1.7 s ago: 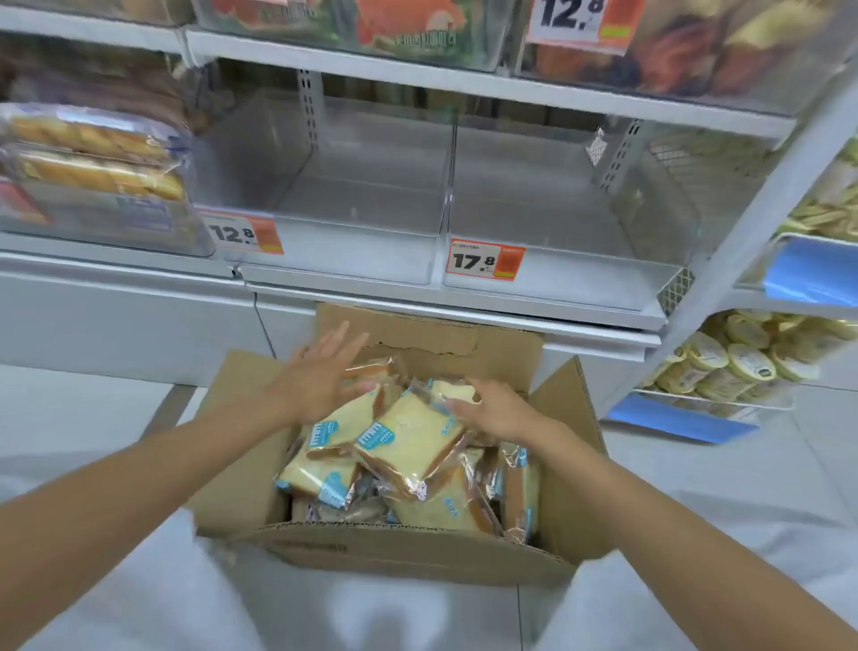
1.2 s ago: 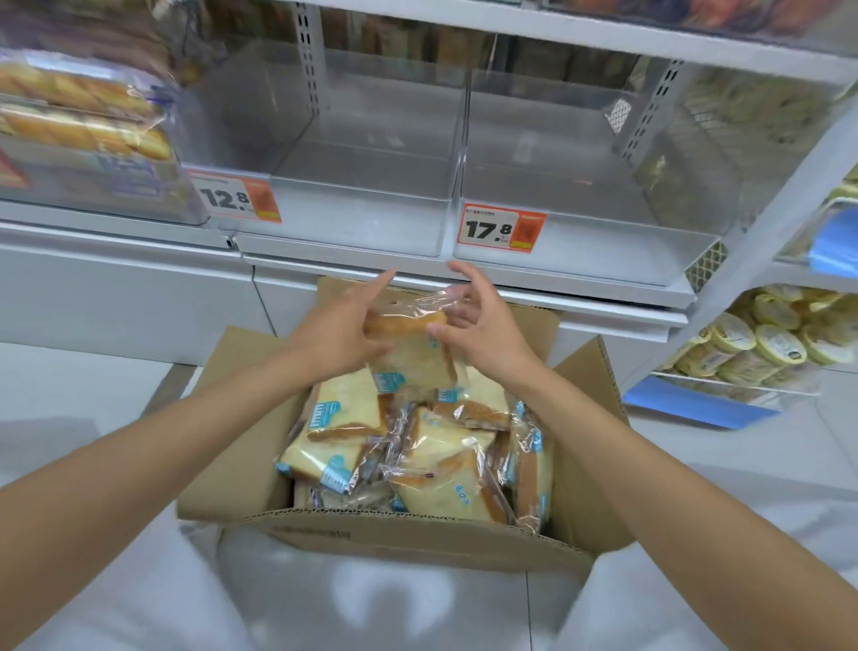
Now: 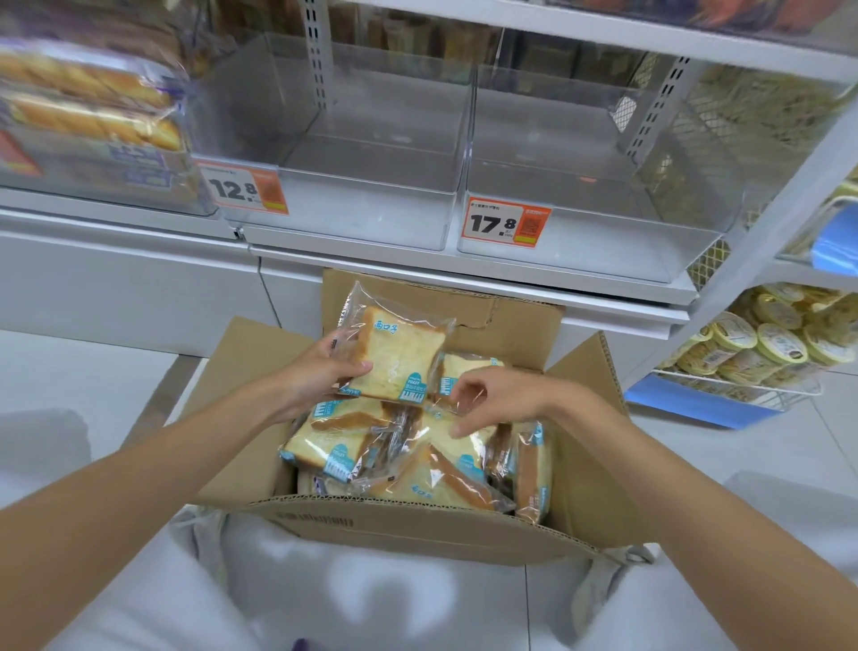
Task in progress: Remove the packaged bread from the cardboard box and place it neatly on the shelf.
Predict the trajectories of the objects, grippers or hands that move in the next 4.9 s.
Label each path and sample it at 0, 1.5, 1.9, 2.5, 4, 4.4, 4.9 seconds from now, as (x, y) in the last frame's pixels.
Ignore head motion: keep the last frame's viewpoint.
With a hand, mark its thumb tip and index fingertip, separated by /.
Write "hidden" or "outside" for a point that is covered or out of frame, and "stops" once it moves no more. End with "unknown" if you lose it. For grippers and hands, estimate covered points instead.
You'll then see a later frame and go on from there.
packaged toast slice: (395, 356) (367, 312) hidden hidden hidden hidden hidden
packaged toast slice: (440, 483) (417, 314) (361, 182) (313, 108) (317, 117) stops
left hand: (374, 374)/(362, 334) (379, 275)/(398, 296) (353, 176)/(347, 189) (217, 133)/(229, 129) (237, 136)/(238, 141) (354, 301)/(358, 299) (392, 329)/(391, 317)
right hand: (452, 436)/(450, 413) (428, 314)/(439, 309) (377, 184)/(398, 180) (308, 110)/(343, 101) (349, 141)/(356, 110) (456, 308)/(448, 305) (475, 359)/(476, 360)

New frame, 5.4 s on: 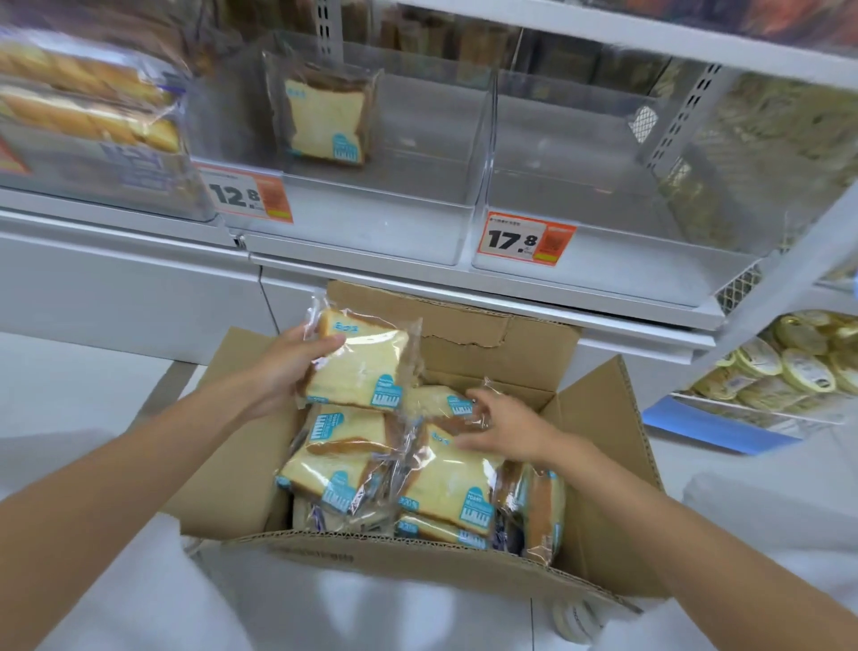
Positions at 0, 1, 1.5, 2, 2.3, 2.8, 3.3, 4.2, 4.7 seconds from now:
packaged toast slice: (358, 362) (335, 322) hidden hidden hidden hidden hidden hidden hidden
packaged toast slice: (453, 483) (401, 335) (332, 203) (313, 129) (291, 147) (292, 145) (287, 140) (303, 144) (303, 144)
packaged toast slice: (440, 405) (440, 405) (440, 405) (440, 405) (440, 405) (440, 405) (440, 405) (425, 411) (434, 375)
left hand: (346, 341)/(352, 338) (379, 329)/(354, 309) (305, 180)/(311, 204) (222, 121)/(210, 100) (213, 119)/(202, 100) (211, 123)/(206, 104) (226, 134)/(221, 116) (357, 366)/(359, 354) (418, 359)/(411, 379)
right hand: (452, 446)/(465, 396) (420, 344)/(457, 301) (351, 191)/(354, 203) (320, 127)/(347, 129) (298, 154)/(316, 136) (311, 170)/(304, 96) (302, 128)/(309, 78) (442, 436)/(436, 394) (449, 398)/(445, 370)

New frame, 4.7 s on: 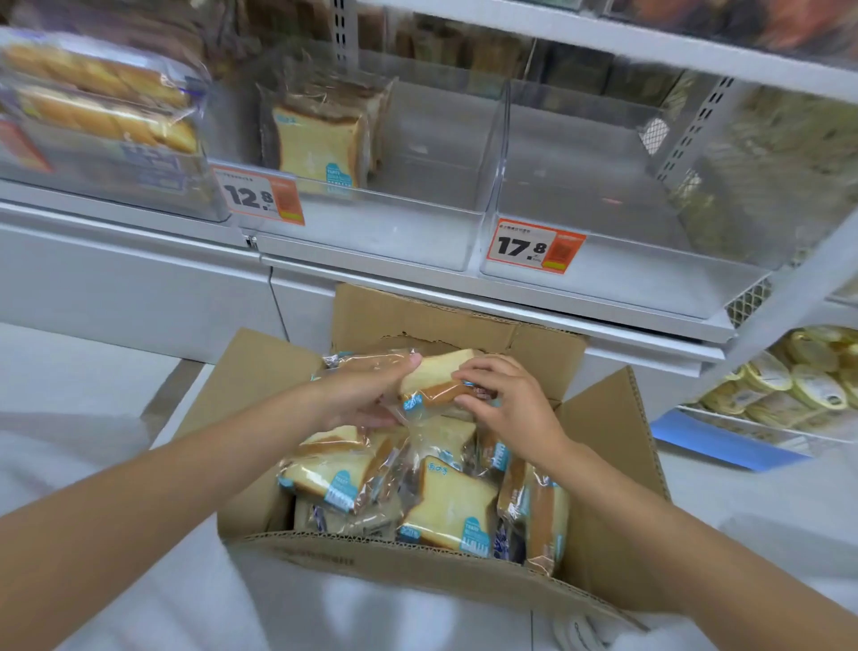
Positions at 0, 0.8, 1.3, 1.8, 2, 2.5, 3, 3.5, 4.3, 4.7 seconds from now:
packaged toast slice: (440, 380) (377, 368) (384, 379) (362, 335) (351, 310) hidden hidden hidden hidden hidden
packaged toast slice: (449, 507) (449, 507) (428, 423) (414, 361) (409, 336) (332, 119) (306, 167) (295, 166) stops
packaged toast slice: (335, 436) (335, 436) (335, 436) (335, 436) (335, 436) (335, 436) (335, 436) (335, 436) (335, 436) (360, 387)
left hand: (424, 363)/(416, 383) (368, 360)/(362, 340) (381, 363)/(368, 346) (407, 361)/(379, 335) (399, 336)/(371, 306) (308, 101)/(290, 101) (263, 154)/(241, 111) (261, 151)/(247, 122) (319, 361)/(312, 349) (363, 371)/(350, 318)
right hand: (454, 402)/(451, 375) (442, 458)/(441, 410) (442, 402)/(434, 381) (437, 349)/(471, 287) (429, 328)/(454, 310) (337, 114)/(350, 120) (310, 153)/(370, 97) (297, 166)/(323, 121) (367, 389)/(383, 410) (382, 372)/(373, 350)

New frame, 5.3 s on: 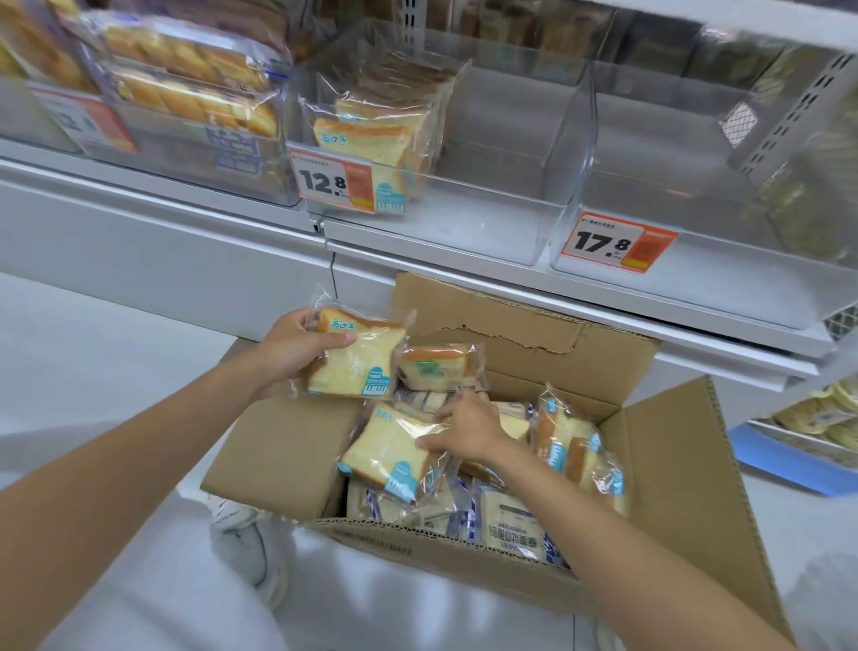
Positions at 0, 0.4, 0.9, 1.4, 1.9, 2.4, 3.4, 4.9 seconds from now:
packaged toast slice: (355, 356) (349, 310) (358, 233) (386, 112) (397, 123) (395, 148) (369, 163) (368, 173)
packaged toast slice: (393, 452) (456, 381) (432, 256) (513, 124) (500, 142) (498, 157) (494, 160) (494, 129)
left hand: (358, 342)/(345, 328) (346, 292)/(332, 280) (383, 201)/(367, 192) (372, 109)/(369, 71) (389, 119)/(361, 100) (378, 146)/(347, 124) (400, 175)/(409, 123) (434, 99)/(427, 74)
right hand: (414, 445)/(431, 422) (488, 378)/(494, 355) (447, 247)/(442, 207) (537, 131)/(554, 101) (514, 149)/(532, 131) (514, 160)/(527, 141) (518, 158)/(524, 145) (505, 115)/(499, 90)

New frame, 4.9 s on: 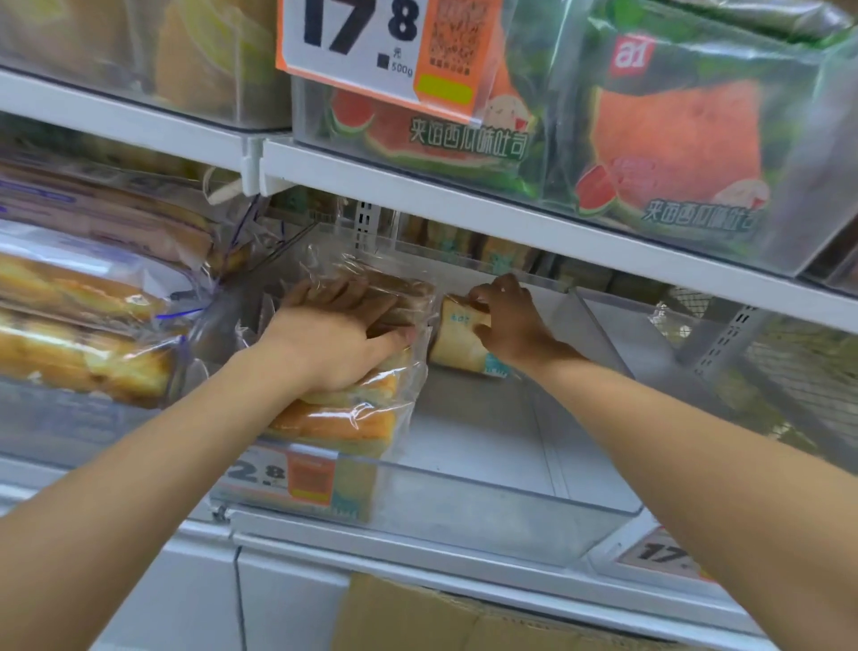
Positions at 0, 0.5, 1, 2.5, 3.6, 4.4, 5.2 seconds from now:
packaged toast slice: outside outside outside outside outside (442, 424) hidden
packaged toast slice: outside outside outside outside outside (523, 583) (506, 374)
left hand: (420, 336)/(401, 291) (414, 333)/(402, 293) (441, 331)/(420, 325) outside outside outside/(499, 432) (389, 341)/(387, 340)
right hand: (482, 326)/(472, 298) (473, 328)/(473, 292) (487, 375)/(491, 354) outside outside outside/(635, 562) (519, 370)/(528, 346)

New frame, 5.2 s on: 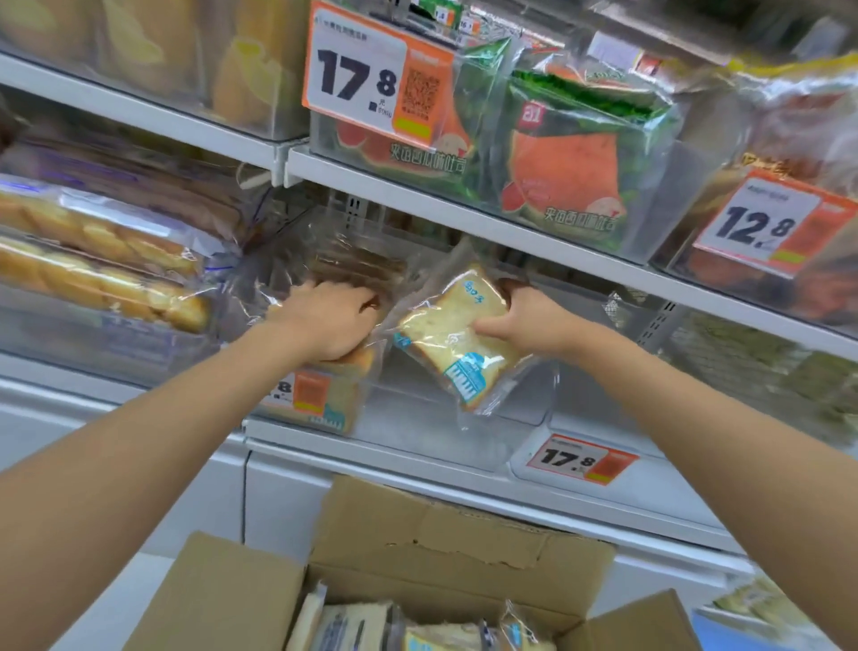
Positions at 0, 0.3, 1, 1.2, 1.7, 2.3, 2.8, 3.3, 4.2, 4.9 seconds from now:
packaged toast slice: (459, 333) (465, 337) (447, 338) (438, 329) (436, 332) (431, 332) (454, 339) stops
packaged toast slice: (442, 639) (442, 639) (442, 639) (442, 639) (442, 639) (442, 639) (442, 639) outside outside (382, 629)
packaged toast slice: (520, 631) (520, 631) (520, 631) (520, 631) (520, 631) (520, 631) (520, 631) (520, 631) outside (465, 628)
left hand: (370, 303)/(369, 304) (371, 303)/(369, 302) (379, 310)/(386, 282) (379, 306)/(388, 279) (376, 305)/(387, 279) (384, 308)/(382, 285) (425, 573)/(412, 569) outside outside (461, 629)/outside
right hand: (464, 327)/(475, 311) (469, 318)/(484, 332) (444, 345)/(450, 277) (433, 351)/(445, 274) (420, 361)/(431, 270) (418, 343)/(440, 274) (500, 574)/(491, 557) outside/(453, 633) outside (496, 637)/(488, 611)

